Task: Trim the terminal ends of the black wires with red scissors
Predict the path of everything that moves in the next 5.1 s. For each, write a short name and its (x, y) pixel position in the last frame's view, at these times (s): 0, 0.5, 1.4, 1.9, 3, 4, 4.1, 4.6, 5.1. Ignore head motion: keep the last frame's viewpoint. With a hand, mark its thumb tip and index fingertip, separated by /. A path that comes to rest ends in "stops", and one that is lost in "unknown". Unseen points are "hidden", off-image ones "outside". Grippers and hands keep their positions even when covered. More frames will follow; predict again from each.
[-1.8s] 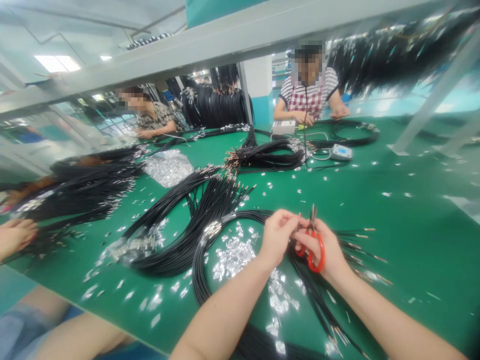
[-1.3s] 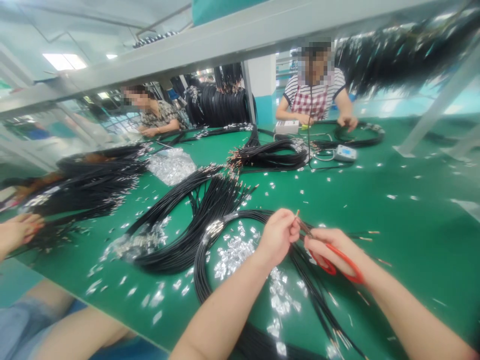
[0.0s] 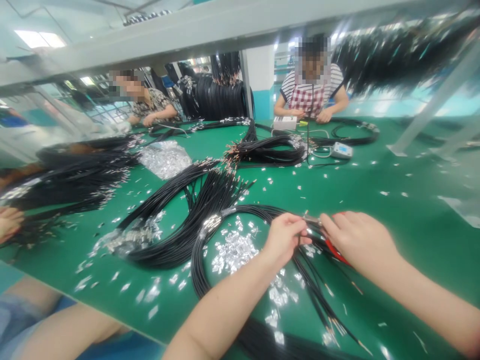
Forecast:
red-handled scissors: (329, 238) (329, 239) (324, 233) (322, 238) (324, 237) (323, 238) (326, 239) (396, 266) (406, 271)
black wire with stripped end: (304, 220) (303, 221) (301, 220) (301, 219) (298, 215) (301, 217) (302, 217) (324, 225) (356, 228)
left hand: (311, 221)/(301, 222) (311, 221)/(302, 223) (304, 221)/(300, 225) (307, 217)/(301, 224) (302, 215)/(300, 221) (305, 218)/(302, 223) (306, 218)/(302, 223) (330, 231)/(325, 231) (358, 232)/(354, 235)
right hand: (331, 225)/(330, 226) (339, 230)/(335, 235) (322, 223)/(318, 218) (330, 225)/(323, 223) (321, 226)/(322, 223) (328, 227)/(327, 232) (329, 226)/(331, 232) (378, 252)/(379, 246) (390, 256)/(386, 250)

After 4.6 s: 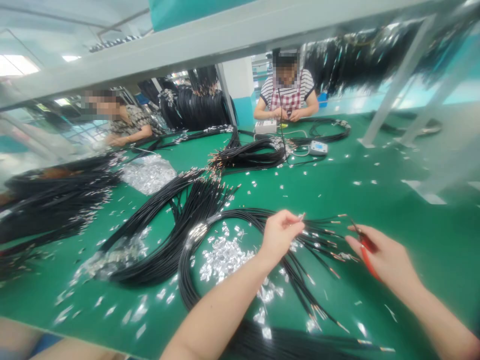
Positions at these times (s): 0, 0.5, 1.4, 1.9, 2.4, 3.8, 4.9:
red-handled scissors: (365, 247) (372, 251) (327, 235) (330, 237) (329, 235) (332, 239) (371, 248)
black wire with stripped end: (299, 219) (327, 217) (305, 215) (305, 215) (303, 216) (306, 222) (310, 221)
left hand: (304, 224)/(300, 224) (329, 221)/(326, 224) (309, 218)/(303, 222) (310, 217)/(306, 222) (310, 219)/(302, 223) (313, 225)/(304, 227) (314, 225)/(312, 228)
right hand: (349, 237)/(351, 231) (358, 238)/(356, 234) (330, 223)/(331, 228) (326, 226)/(331, 230) (325, 225)/(332, 229) (331, 228)/(337, 234) (355, 233)/(358, 234)

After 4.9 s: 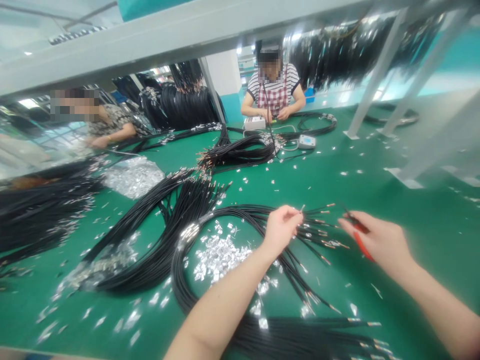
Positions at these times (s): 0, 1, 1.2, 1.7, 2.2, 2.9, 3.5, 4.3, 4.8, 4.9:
red-handled scissors: (357, 233) (371, 240) (352, 226) (299, 206) (292, 204) (296, 213) (291, 222) (297, 211) (295, 215) (295, 215)
black wire with stripped end: hidden (318, 257) (299, 223) (284, 212) (277, 208) (265, 202) (269, 205) (277, 212) stops
left hand: (303, 216)/(302, 218) (319, 262)/(313, 261) (300, 231)/(296, 228) (288, 216)/(284, 216) (279, 210)/(277, 215) (267, 202)/(268, 208) (270, 204)/(269, 209) (277, 211)/(275, 215) (280, 214)/(279, 220) (281, 215)/(280, 221)
right hand: (342, 220)/(345, 221) (348, 225)/(351, 225) (332, 220)/(333, 208) (284, 202)/(287, 193) (279, 199)/(283, 191) (281, 213)/(287, 210) (278, 222)/(284, 216) (279, 205)/(282, 197) (280, 209)/(286, 202) (280, 210)/(285, 203)

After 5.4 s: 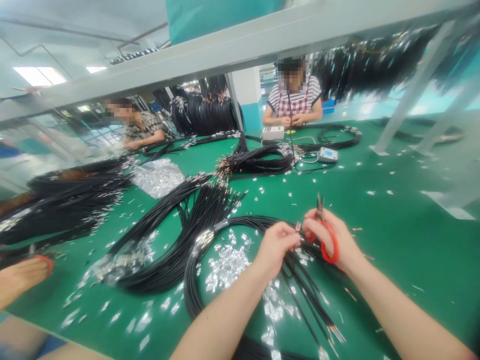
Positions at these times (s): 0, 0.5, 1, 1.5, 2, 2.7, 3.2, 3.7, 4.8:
red-handled scissors: (323, 233) (317, 237) (315, 246) (319, 245) (320, 250) (322, 246) stops
black wire with stripped end: (298, 230) (301, 232) (288, 226) (292, 228) (293, 228) (295, 230) stops
left hand: (303, 237)/(295, 237) (302, 234)/(299, 237) (295, 231)/(286, 233) (296, 234)/(288, 237) (297, 233)/(292, 236) (301, 234)/(295, 237) (300, 238)/(293, 239) (297, 236)/(291, 238) (300, 234)/(296, 240)
right hand: (302, 221)/(308, 219) (296, 229)/(305, 225) (301, 238)/(303, 236) (320, 236)/(323, 241) (313, 237)/(324, 242) (319, 236)/(326, 241) (317, 236)/(332, 243) (333, 239)/(328, 242) (317, 237)/(327, 240)

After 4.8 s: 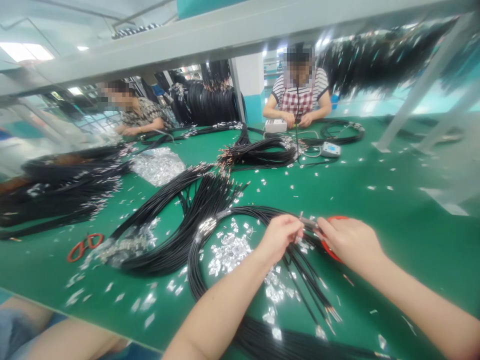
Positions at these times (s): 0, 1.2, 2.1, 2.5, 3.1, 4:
right hand: (320, 227)/(329, 230) (319, 225)/(327, 229) (328, 226)/(339, 234) (325, 227)/(334, 234) (331, 230)/(336, 237) (313, 226)/(317, 225)

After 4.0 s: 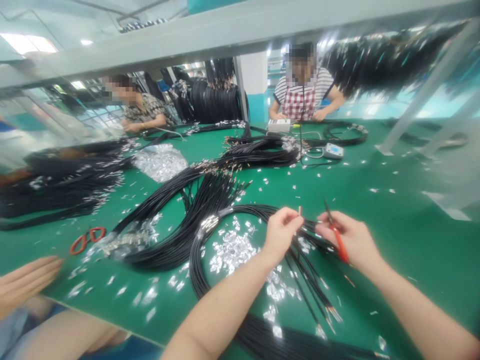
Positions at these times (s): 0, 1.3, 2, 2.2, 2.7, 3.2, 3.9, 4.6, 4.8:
red-handled scissors: (337, 235) (321, 243) (323, 248) (324, 248) (340, 219) (332, 223) (338, 235) (331, 235) (333, 238)
black wire with stripped end: (299, 214) (291, 210) (293, 213) (293, 214) (311, 223) (304, 228) (310, 226) (305, 223) (307, 224)
left hand: (302, 219)/(301, 222) (293, 208)/(288, 213) (291, 210)/(291, 217) (291, 211)/(291, 217) (311, 228)/(307, 232) (304, 230)/(302, 235) (314, 230)/(308, 232) stops
right hand: (316, 226)/(320, 225) (298, 234)/(307, 240) (314, 222)/(305, 248) (312, 223)/(307, 248) (320, 216)/(325, 208) (313, 219)/(319, 212) (318, 223)/(322, 220) (330, 229)/(338, 236) (340, 232)/(342, 240)

